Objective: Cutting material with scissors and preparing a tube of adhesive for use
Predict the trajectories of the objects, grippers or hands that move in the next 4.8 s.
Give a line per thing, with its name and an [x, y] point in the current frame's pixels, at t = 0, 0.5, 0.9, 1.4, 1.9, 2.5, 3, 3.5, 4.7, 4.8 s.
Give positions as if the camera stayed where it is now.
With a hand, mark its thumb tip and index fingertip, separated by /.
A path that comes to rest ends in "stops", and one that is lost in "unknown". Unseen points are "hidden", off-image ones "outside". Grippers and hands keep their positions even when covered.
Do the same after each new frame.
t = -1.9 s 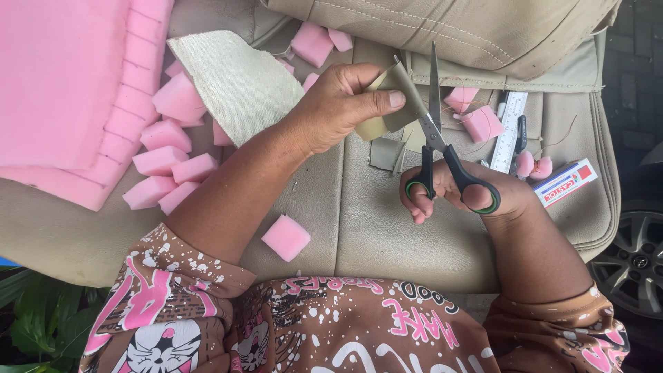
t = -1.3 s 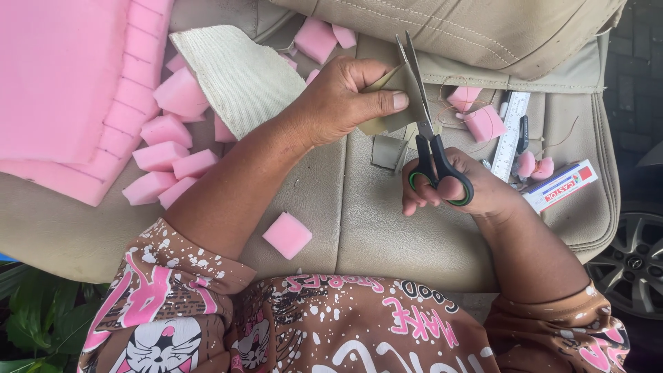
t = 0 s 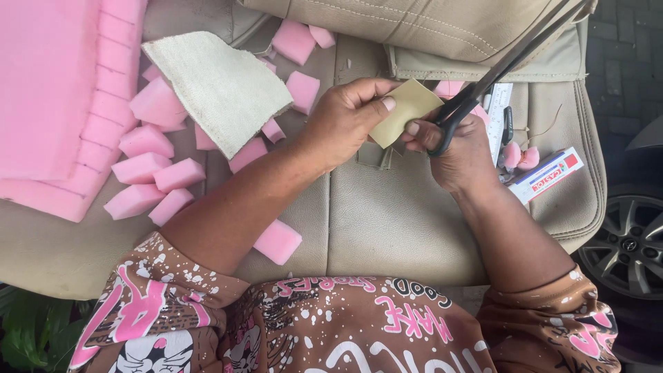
black-handled scissors: [471, 95] [477, 99] [496, 89] [495, 92] [414, 117] [406, 123] [406, 121] [439, 105] [353, 63] [352, 65]
small beige leather square: [404, 112] [395, 133] [406, 111] [409, 129] [356, 58] [375, 75] [385, 89] [393, 99] [360, 104] [360, 104]
left hand: [391, 98]/[403, 86] [379, 109]/[405, 118] [413, 117]/[409, 104] [402, 123]/[410, 115] [357, 53]/[361, 54] [375, 72]/[380, 71] [386, 89]/[389, 93] [394, 97]/[398, 94] [327, 98]/[345, 58] [330, 86]/[342, 60]
right hand: [405, 128]/[412, 122] [400, 132]/[406, 117] [419, 114]/[430, 111] [417, 113]/[426, 113] [404, 174]/[387, 189] [434, 177]/[399, 200] [438, 177]/[411, 197] [444, 160]/[420, 182] [396, 139]/[388, 121] [441, 110]/[433, 104]

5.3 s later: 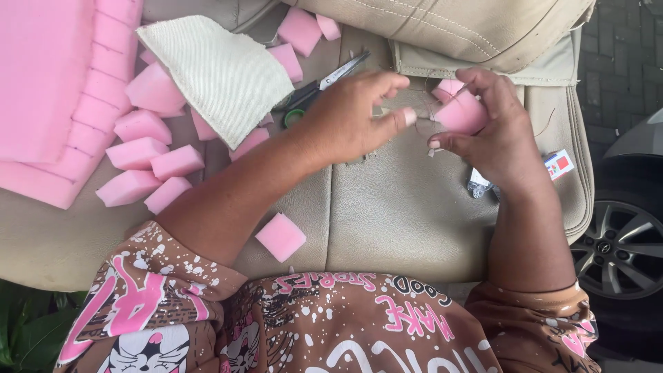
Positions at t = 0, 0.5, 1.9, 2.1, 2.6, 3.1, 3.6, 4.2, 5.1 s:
black-handled scissors: [319, 86] [319, 86] [319, 86] [319, 86] [319, 86] [319, 86] [319, 86] [325, 68] [330, 96]
large leather scrap with white backing: [218, 77] [218, 77] [218, 77] [218, 77] [218, 77] [314, 25] [442, 153] stops
pink foam block: [461, 113] [378, 84] [405, 179] [404, 167] [400, 179] [402, 177] [410, 262] [409, 262] hidden
small pink foam piece: [446, 90] [446, 90] [448, 85] [470, 91] [344, 76] [318, 54] [318, 54] [278, 114] [297, 110]
pink foam block: [250, 144] [250, 144] [250, 144] [250, 144] [250, 144] [250, 144] [250, 144] [239, 190] [242, 173]
pink foam block: [203, 126] [203, 126] [203, 126] [203, 126] [203, 126] [203, 126] [203, 126] [189, 158] [202, 157]
pink foam block: [269, 112] [269, 112] [269, 112] [269, 112] [269, 112] [269, 112] [269, 112] [246, 165] [257, 154]
pink foam block: [286, 62] [286, 62] [286, 62] [286, 62] [286, 62] [286, 62] [286, 62] [243, 132] [266, 132]
pink foam block: [299, 30] [299, 30] [299, 30] [299, 30] [299, 30] [299, 30] [299, 30] [247, 96] [257, 90]
pink foam block: [328, 27] [328, 27] [328, 27] [328, 27] [328, 27] [328, 27] [328, 27] [262, 73] [280, 69]
pink foam block: hidden hidden hidden hidden hidden [240, 62] [240, 62] [208, 116] [222, 114]
left hand: [413, 117]/[408, 84] [364, 89]/[391, 60] [393, 176]/[421, 165] [391, 164]/[422, 152] [389, 180]/[404, 175] [389, 181]/[416, 165] [401, 262]/[417, 263] [410, 264]/[408, 266] [439, 349]/[437, 345]
right hand: [431, 141]/[462, 76] [490, 88]/[490, 85] [458, 96]/[460, 78] [469, 91]/[491, 55] [347, 83]/[339, 57] [381, 35]/[356, 16] [404, 90]/[398, 66] [265, 136]/[249, 93] [309, 312]/[282, 312]

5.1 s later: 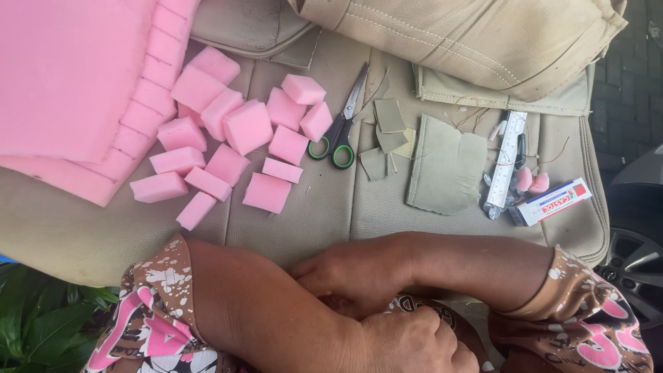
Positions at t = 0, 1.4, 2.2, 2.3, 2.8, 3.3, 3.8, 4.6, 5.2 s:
pink foam block: hidden [456, 145] [447, 182] [442, 190] [460, 180] stops
Castol glue box: [551, 202] [551, 202] [545, 202] [553, 199] [472, 127] [459, 131] [453, 130] [450, 153] [455, 129]
left hand: [454, 361]/[451, 357] [448, 151]/[464, 115] [435, 199]/[468, 161] [427, 215]/[461, 166] [453, 148]/[471, 105] [463, 154]/[453, 113] [462, 152]/[450, 106] [454, 175]/[454, 134] [459, 155]/[457, 98]
right hand: [330, 317]/[304, 315] [462, 144]/[466, 134] [561, 175]/[583, 161] [565, 176]/[577, 159] [488, 154]/[509, 101] [499, 145]/[494, 120] [487, 142]/[497, 123] [510, 175]/[515, 165] [506, 155]/[497, 155]

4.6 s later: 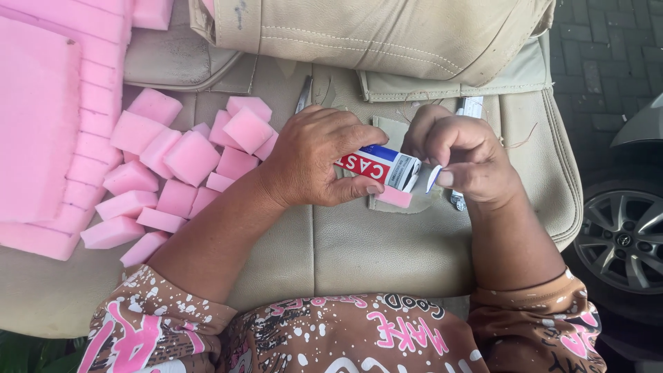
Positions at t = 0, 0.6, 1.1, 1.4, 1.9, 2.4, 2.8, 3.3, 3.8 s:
Castol glue box: [375, 166] [370, 143] [364, 125] [378, 138] [372, 136] [366, 133] [359, 107] [390, 148] [392, 153]
glue tube: hidden hidden hidden hidden hidden [427, 98] [441, 102] [423, 143] [433, 155]
red tube cap: hidden hidden hidden hidden hidden [466, 73] [483, 60] [429, 105] [440, 140]
left hand: [381, 188]/[381, 143] [380, 168]/[373, 109] [380, 147]/[364, 95] [369, 152]/[371, 108] [372, 149]/[367, 105] [379, 151]/[368, 110] [357, 125]/[350, 95] [386, 160]/[378, 146] [372, 135]/[386, 116]
right hand: [439, 179]/[445, 167] [431, 159]/[422, 160] [412, 145]/[410, 108] [407, 143]/[414, 133] [399, 136]/[401, 136] [451, 81]/[452, 58] [476, 75]/[477, 31] [419, 130]/[399, 85] [407, 183]/[410, 128]

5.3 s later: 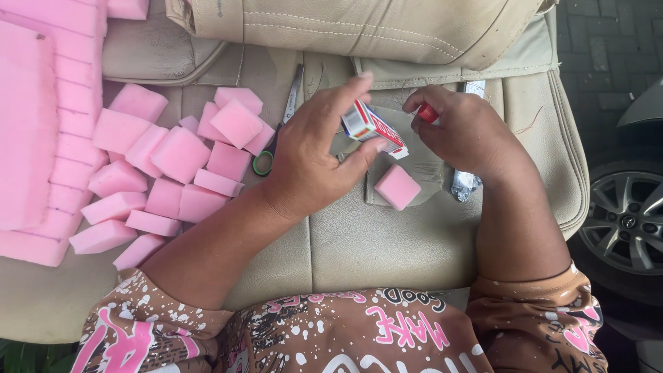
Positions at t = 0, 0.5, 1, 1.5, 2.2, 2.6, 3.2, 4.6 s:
Castol glue box: [373, 127] [335, 93] [316, 98] [313, 110] [319, 115] [325, 120] [324, 119] [540, 74]
glue tube: [426, 115] [442, 124] [446, 139] [419, 178] [414, 191] [413, 192] [414, 192] [614, 108]
red tube cap: [427, 113] [438, 116] [446, 137] [420, 177] [414, 192] [413, 192] [414, 192] [616, 107]
yellow plastic spatula: hidden hidden [377, 147] [356, 161] [343, 166] [341, 166] [340, 158] hidden
left hand: [382, 136]/[366, 80] [301, 69]/[290, 44] [282, 73]/[275, 40] [276, 83]/[286, 45] [284, 89]/[304, 65] [292, 93]/[308, 78] [294, 91]/[307, 79] [342, 106]/[353, 97]
right hand: [421, 126]/[411, 114] [408, 145]/[411, 124] [409, 157]/[416, 155] [383, 178]/[369, 160] [375, 195]/[362, 177] [373, 193]/[363, 178] [371, 188]/[363, 169] [586, 122]/[593, 100]

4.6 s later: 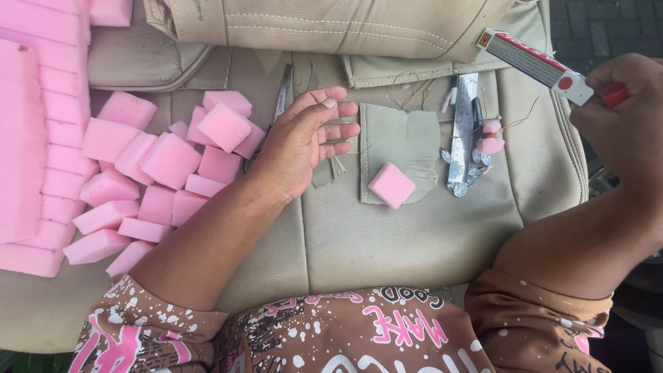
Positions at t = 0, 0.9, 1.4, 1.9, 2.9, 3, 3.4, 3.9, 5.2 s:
Castol glue box: [531, 64] [517, 69] [510, 72] [467, 63] [439, 92] [411, 73] stops
glue tube: [611, 95] [496, 118] [360, 134] [338, 117] [351, 123] [343, 119] [351, 110] [364, 133] [321, 91]
red tube cap: [613, 94] [535, 91] [376, 112] [347, 89] [358, 98] [346, 93] [361, 89] [383, 119] [393, 115]
red plastic nozzle: hidden hidden hidden hidden [392, 137] [387, 133] [379, 166] stops
left hand: [332, 105]/[343, 95] [378, 152]/[376, 110] [372, 158]/[367, 151] [367, 134]/[363, 106] [371, 137]/[377, 116] [365, 137]/[372, 115] [357, 118]/[359, 109] [371, 139]/[369, 131] [339, 95]/[333, 92]
right hand: [583, 111]/[589, 89] [480, 108]/[493, 69] [502, 94]/[524, 60] [436, 104]/[468, 47] [421, 100]/[448, 58] [416, 90]/[467, 28] [394, 157]/[381, 131] [392, 133]/[394, 139] [387, 130]/[388, 106]

